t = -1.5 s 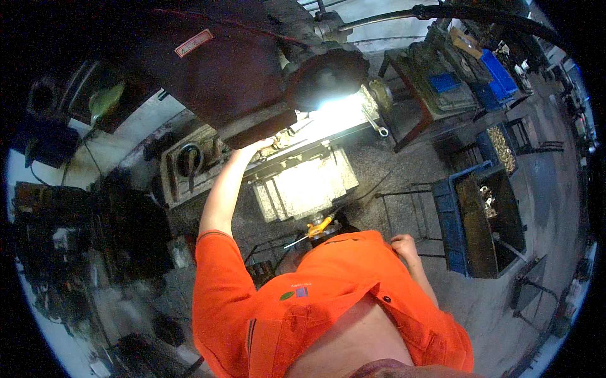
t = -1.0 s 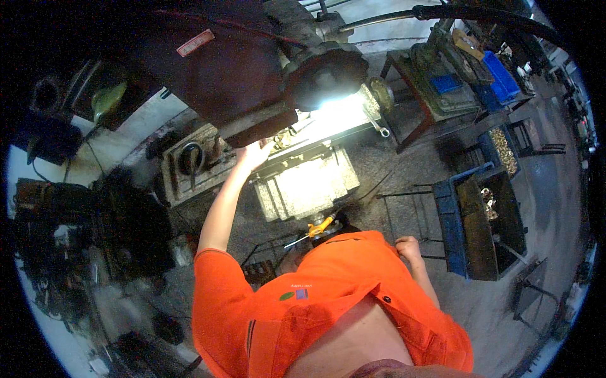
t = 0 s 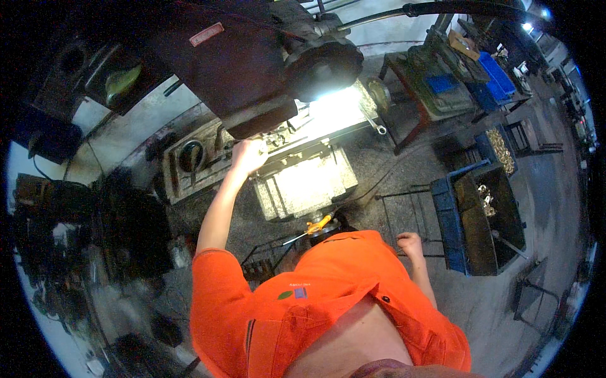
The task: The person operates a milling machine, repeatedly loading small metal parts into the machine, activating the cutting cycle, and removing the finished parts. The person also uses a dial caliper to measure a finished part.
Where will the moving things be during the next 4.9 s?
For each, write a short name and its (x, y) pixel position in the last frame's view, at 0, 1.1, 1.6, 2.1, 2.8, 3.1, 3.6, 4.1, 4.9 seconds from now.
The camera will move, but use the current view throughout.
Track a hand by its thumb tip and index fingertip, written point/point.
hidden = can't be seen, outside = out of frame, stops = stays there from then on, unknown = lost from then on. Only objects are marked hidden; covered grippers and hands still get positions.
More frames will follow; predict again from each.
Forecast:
yellow air blow gun: (316, 226) (318, 223) (338, 224) (328, 160) (323, 150) (330, 216) (319, 207) (315, 218) (315, 226)
small brass part: hidden hidden hidden hidden (240, 331) (240, 331) (240, 331) (240, 326) (226, 316)
left hand: (269, 151)/(262, 149) (310, 234)/(306, 226) (330, 235)/(328, 225) (231, 237)/(231, 238) (266, 241)/(264, 235) (286, 226)/(284, 217) (242, 280)/(238, 273) (246, 323)/(246, 326) (249, 324)/(248, 326)
right hand: (399, 243)/(398, 238) (492, 214)/(495, 214) (360, 226)/(343, 209) (342, 172)/(339, 165) (332, 159)/(330, 154) (342, 213)/(329, 208) (325, 213)/(317, 210) (326, 213)/(321, 209) (347, 209)/(348, 208)

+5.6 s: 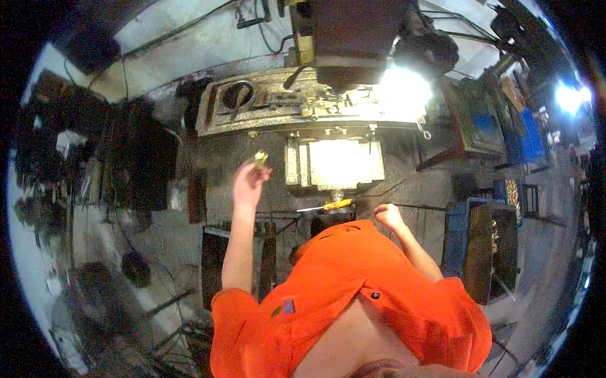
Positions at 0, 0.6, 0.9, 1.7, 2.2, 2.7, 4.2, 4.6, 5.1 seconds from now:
steel ring wrench: (420, 127) (420, 127) (420, 127) (420, 127) (420, 127) (420, 127) (420, 127) (416, 118) (427, 139)
small brass part: (259, 160) (320, 106) (324, 107) (333, 109) (331, 111) (330, 111) hidden hidden hidden
left hand: (252, 165)/(256, 158) (324, 108)/(323, 109) (337, 109)/(329, 109) (336, 115)/(321, 116) (317, 100)/(309, 91) (312, 93)/(304, 87) (314, 96)/(306, 91) (327, 96)/(319, 91) (322, 96)/(316, 91)
right hand: (378, 216)/(376, 212) (399, 248)/(397, 244) (403, 233)/(401, 229) (404, 208)/(402, 203) (357, 104)/(348, 98) (359, 106)/(342, 103) (381, 130)/(387, 120) (410, 132)/(412, 132) (415, 174)/(410, 176)

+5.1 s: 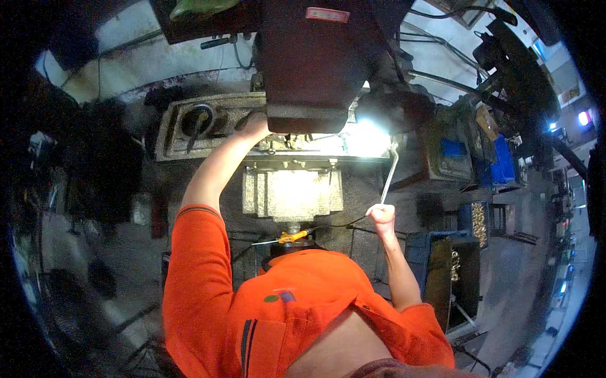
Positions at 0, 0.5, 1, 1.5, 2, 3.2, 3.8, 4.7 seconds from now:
steel ring wrench: (389, 178) (374, 163) (358, 149) (341, 135) (322, 151) (383, 163) stops
small brass part: hidden (292, 139) (303, 136) (302, 137) (297, 136) (266, 160) hidden hidden
long feed lever with black grip: (481, 95) (481, 95) (481, 95) (481, 95) (481, 95) (481, 95) (455, 134) (426, 170)
green rotary switch handle: (203, 7) (203, 7) (203, 7) (203, 7) hidden (231, 3) (218, 1) (199, 1)
left hand: (283, 124)/(278, 118) (302, 149)/(288, 138) (304, 144)/(293, 138) (305, 145)/(294, 138) (299, 144)/(289, 137) (222, 3)/outside (199, 21)/(185, 5) (287, 276)/(291, 266)
right hand: (374, 211)/(369, 213) (383, 157)/(386, 154) (396, 115)/(403, 108) (368, 155)/(376, 146) (335, 182)/(341, 178) (388, 184)/(388, 176) (356, 344)/(358, 325) (428, 264)/(438, 234)

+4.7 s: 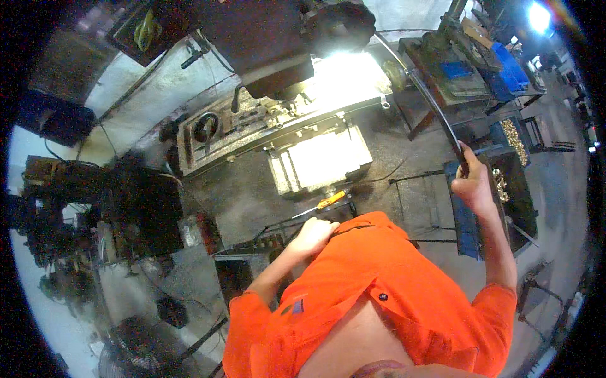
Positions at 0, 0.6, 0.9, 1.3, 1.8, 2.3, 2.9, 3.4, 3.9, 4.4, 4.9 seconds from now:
long feed lever with black grip: (419, 83) (408, 86) (403, 86) (394, 90) (386, 91) (378, 88) (373, 94) (367, 93) (356, 82) (394, 96) outside
green rotary switch handle: (146, 30) (146, 30) (146, 30) (146, 30) (146, 30) (146, 30) (146, 30) (146, 30) (146, 30) (146, 30) (165, 14)
left hand: (332, 238)/(334, 227) (338, 239)/(338, 234) (337, 241)/(338, 237) (339, 240)/(339, 236) (340, 240)/(340, 234) (342, 241)/(339, 234) (336, 248)/(333, 241) (336, 250)/(331, 242) (305, 250)/(302, 240) (150, 53)/(134, 50) (165, 32)/(159, 23)
right hand: (462, 178)/(460, 143) (445, 178)/(440, 163) (438, 175)/(433, 161) (422, 168)/(420, 155) (409, 159)/(409, 148) (399, 149)/(401, 142) (393, 144)/(395, 139) (385, 137)/(388, 133) (373, 118)/(376, 119) (422, 166)/(424, 146) (538, 252)/(554, 230)

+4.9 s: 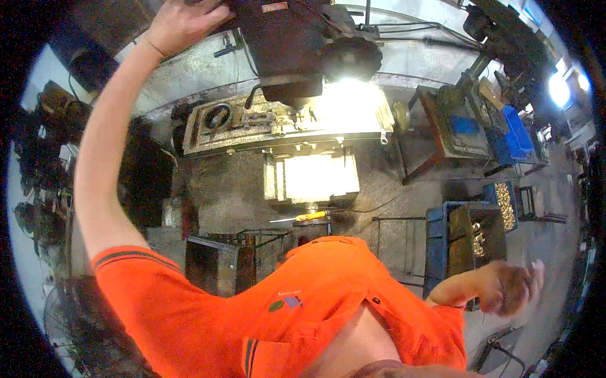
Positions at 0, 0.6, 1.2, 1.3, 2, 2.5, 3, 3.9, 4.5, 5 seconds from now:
yellow air blow gun: (309, 216) (312, 216) (354, 206) (372, 177) (333, 149) (330, 150) (321, 216) (309, 215) stops
steel ring wrench: (383, 132) (383, 132) (383, 132) (383, 132) (383, 132) (383, 132) (383, 132) (377, 133) (359, 138) (326, 120)
green rotary switch handle: (216, 5) (202, 19) stops
left hand: (211, 22)/(209, 12) (307, 224)/(301, 218) (292, 193)/(292, 188) (266, 183)/(268, 179) (273, 226)/(273, 217) (286, 215)/(287, 206) (310, 218)/(314, 209) (277, 226)/(273, 219) stops
right hand: (499, 295)/(520, 276) (374, 232)/(372, 219) (364, 218)/(363, 211) (373, 195)/(376, 191) (338, 163)/(346, 159) (331, 166)/(341, 164) (327, 223)/(325, 215) (391, 127)/(384, 126) (356, 156)/(357, 161) (345, 145)/(350, 147)

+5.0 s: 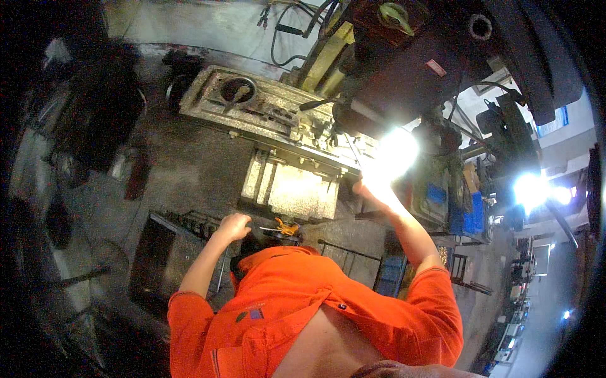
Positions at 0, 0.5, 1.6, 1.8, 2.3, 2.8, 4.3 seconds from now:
steel ring wrench: (354, 153) (345, 158) (382, 175) (387, 177) (382, 184) stops
left hand: (251, 230)/(249, 221) (251, 226)/(251, 217) (260, 179)/(258, 174) (290, 136)/(288, 133) (304, 124)/(303, 118) (307, 121)/(306, 115) (310, 148)/(310, 139)
right hand: (358, 182)/(361, 185) (349, 188)/(355, 189) (384, 183)/(387, 183) (379, 191)/(381, 189) (365, 246)/(367, 242) (351, 267)/(351, 263) (339, 276)/(338, 272)

